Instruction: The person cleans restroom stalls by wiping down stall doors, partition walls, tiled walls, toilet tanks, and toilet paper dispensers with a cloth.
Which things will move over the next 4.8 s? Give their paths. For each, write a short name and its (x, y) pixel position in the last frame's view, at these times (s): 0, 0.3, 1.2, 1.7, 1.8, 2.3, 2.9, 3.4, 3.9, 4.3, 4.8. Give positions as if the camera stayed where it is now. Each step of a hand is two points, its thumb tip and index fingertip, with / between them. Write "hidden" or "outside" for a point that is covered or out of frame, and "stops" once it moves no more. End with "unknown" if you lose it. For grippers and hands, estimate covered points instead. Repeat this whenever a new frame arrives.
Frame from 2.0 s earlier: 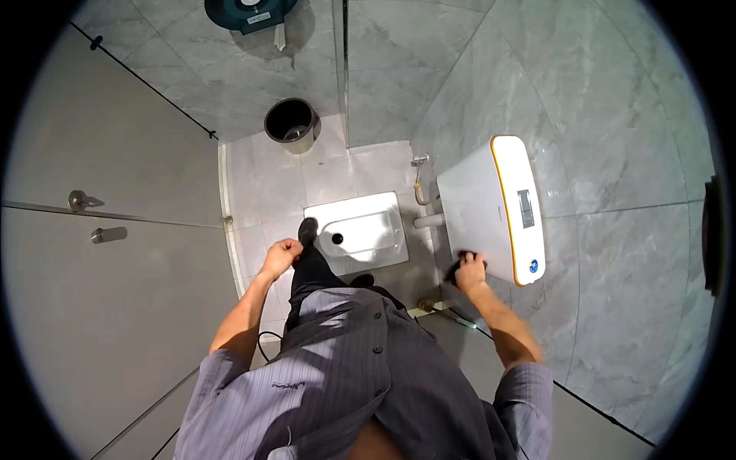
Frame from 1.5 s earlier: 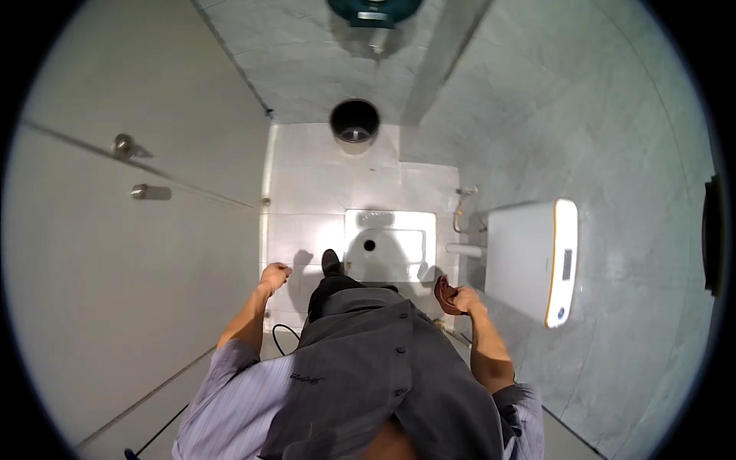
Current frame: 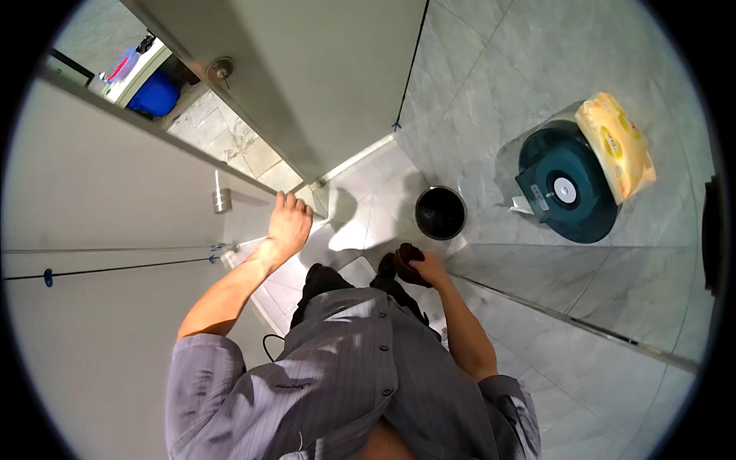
brown cleaning cloth: (409, 263) (431, 273) (412, 260) (339, 218) (324, 211) (304, 190) (281, 170) (238, 192) (215, 191) (195, 200) (170, 182)
grey stall door: (132, 195) (141, 246) (190, 349) (180, 365) stops
left hand: (303, 218)/(301, 208) (315, 247)/(311, 229) (291, 327)/(284, 316) (277, 320)/(278, 321) (256, 301)/(257, 303) (214, 180)/(217, 178) (228, 124)/(231, 124) (238, 121)/(239, 121) (247, 111)/(247, 111) (221, 155)/(226, 158) (247, 139)/(251, 138)
right hand: (410, 262)/(414, 256) (430, 271)/(431, 264) (413, 258)/(413, 256) (339, 217)/(344, 212) (324, 206)/(329, 202) (302, 188)/(310, 187) (279, 167)/(293, 172) (236, 188)/(243, 194) (211, 190)/(217, 198) (195, 197)/(200, 203) (169, 188)/(172, 191)

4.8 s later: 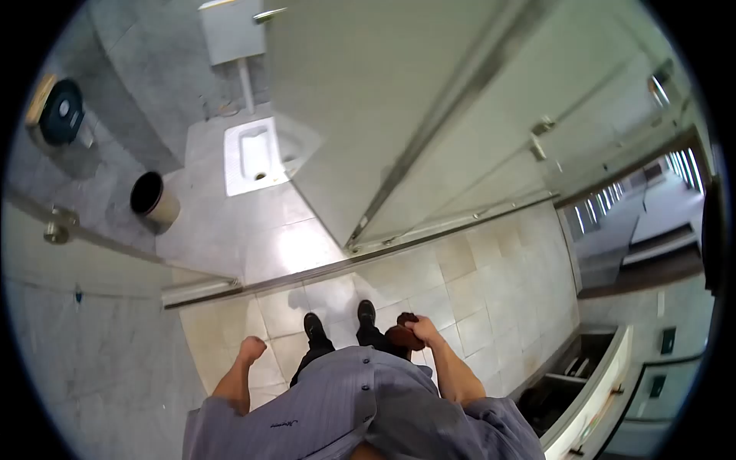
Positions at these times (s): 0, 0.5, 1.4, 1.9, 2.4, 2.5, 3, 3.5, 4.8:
brown cleaning cloth: (405, 333) (516, 167) (502, 134) (489, 84) (489, 66) (493, 61) (508, 61) (503, 51) outside
grey stall door: (589, 127) (589, 127) (569, 128) (552, 101) (555, 80) (558, 72) (579, 70) (565, 62) hidden
left hand: (266, 345)/(264, 347) (346, 312)/(343, 311) (473, 224)/(470, 221) (488, 204)/(482, 202) (485, 167)/(479, 170) (488, 150)/(482, 152) (470, 120)/(463, 121) (411, 106)/(408, 111) (402, 52)/(400, 56)
right hand: (405, 324)/(405, 321) (525, 175)/(538, 160) (505, 106)/(500, 97) (487, 60)/(484, 52) (491, 52)/(491, 46) (494, 49)/(493, 44) (510, 54)/(511, 49) (513, 47)/(516, 43) outside

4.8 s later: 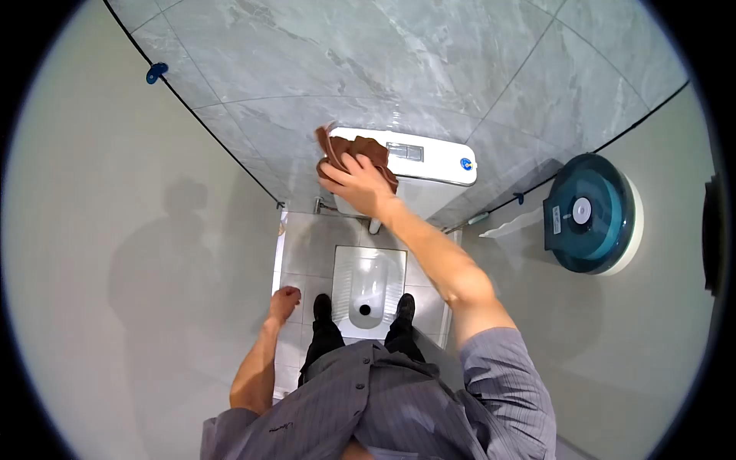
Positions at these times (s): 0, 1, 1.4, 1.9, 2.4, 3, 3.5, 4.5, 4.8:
brown cleaning cloth: (359, 158) (453, 155) (358, 195) (314, 196) (367, 203) (635, 164) (630, 229) (624, 171) (544, 177)
left hand: (298, 293)/(300, 293) (314, 319)/(317, 321) (321, 324)/(323, 325) (330, 293)/(332, 295) (324, 204)/(316, 193) (462, 194)/(466, 167) (615, 230)/(625, 196) (624, 158)/(614, 163) (551, 166)/(549, 175)
right hand: (341, 187)/(328, 179) (444, 165)/(440, 144) (402, 200)/(385, 195) (344, 211)/(341, 206) (393, 214)/(383, 206) (649, 188)/(661, 164) (643, 226)/(651, 213) (638, 246)/(641, 237) (638, 249)/(639, 239)

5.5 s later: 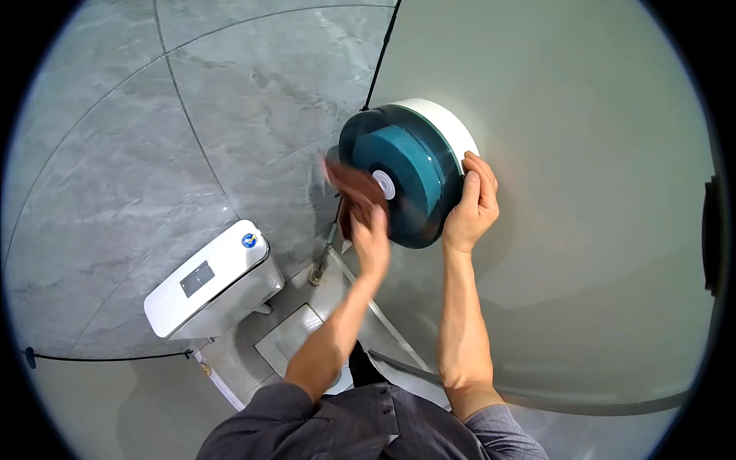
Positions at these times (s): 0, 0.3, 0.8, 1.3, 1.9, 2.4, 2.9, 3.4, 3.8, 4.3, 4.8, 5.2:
brown cleaning cloth: (357, 193) (431, 211) (444, 236) (304, 344) (231, 105) (85, 285) hidden hidden hidden hidden hidden hidden
left hand: (379, 209)/(356, 196) (464, 237)/(452, 209) (444, 248)/(461, 231) (302, 316)/(304, 312) (215, 387)/(192, 363) (230, 439)/(221, 431) outside unknown
right hand: (473, 172)/(465, 160) (503, 183)/(479, 169) (491, 238)/(477, 223) (338, 284)/(335, 273) (267, 23)/(284, 11) (85, 307)/(75, 314) unknown

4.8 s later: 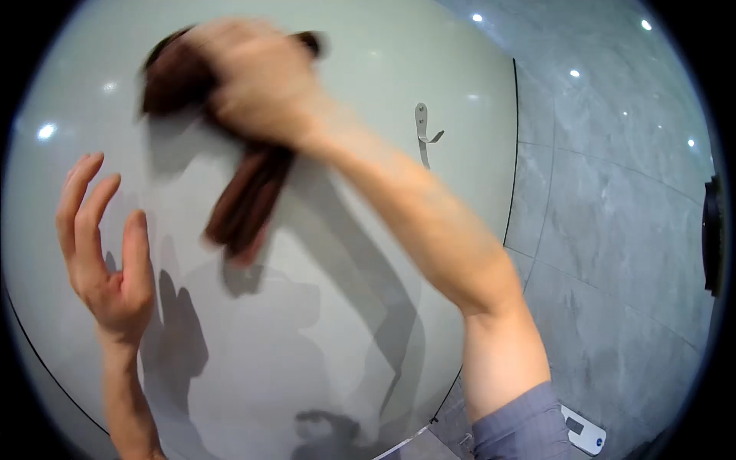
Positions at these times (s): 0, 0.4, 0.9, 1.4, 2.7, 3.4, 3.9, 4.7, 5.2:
brown cleaning cloth: (224, 121) (361, 305) (367, 49) outside (86, 409) (112, 420) (102, 275) (433, 360) outside
left hand: (118, 220)/(114, 176) (138, 296)/(128, 263) (149, 300)/(135, 272) (43, 312)/(27, 288) unknown
right hand: (213, 80)/(195, 49) (356, 318)/(356, 282) outside outside (88, 421)/(74, 415) (108, 434)/(91, 423) (77, 233)/(72, 197) (420, 352)/(434, 341) (374, 439)/(370, 434)

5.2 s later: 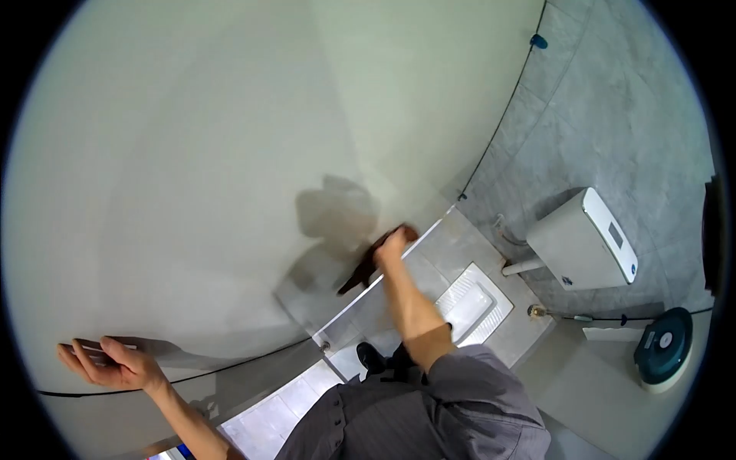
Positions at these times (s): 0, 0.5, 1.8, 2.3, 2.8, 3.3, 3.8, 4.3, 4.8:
brown cleaning cloth: (377, 255) (416, 162) (525, 37) (515, 55) (499, 68) (461, 70) (372, 177) (272, 201) (118, 374)
grey stall door: (569, 444) (569, 444) (569, 444) (569, 444) (569, 444) (569, 444) outside outside outside
left hand: (96, 337)/(70, 336) (96, 342)/(70, 342) (394, 11)/outside (393, 16)/outside (372, 32)/outside (396, 136)/(386, 103) (318, 405)/(301, 434) (319, 398)/(304, 416) (269, 405)/(247, 408)
right hand: (405, 220)/(399, 216) (398, 170)/(426, 151) (512, 43)/(532, 23) (512, 62)/(525, 39) (490, 76)/(492, 56) (447, 83)/(439, 67) (353, 218)/(339, 227) (240, 234)/(208, 247) (132, 394)/(89, 373)

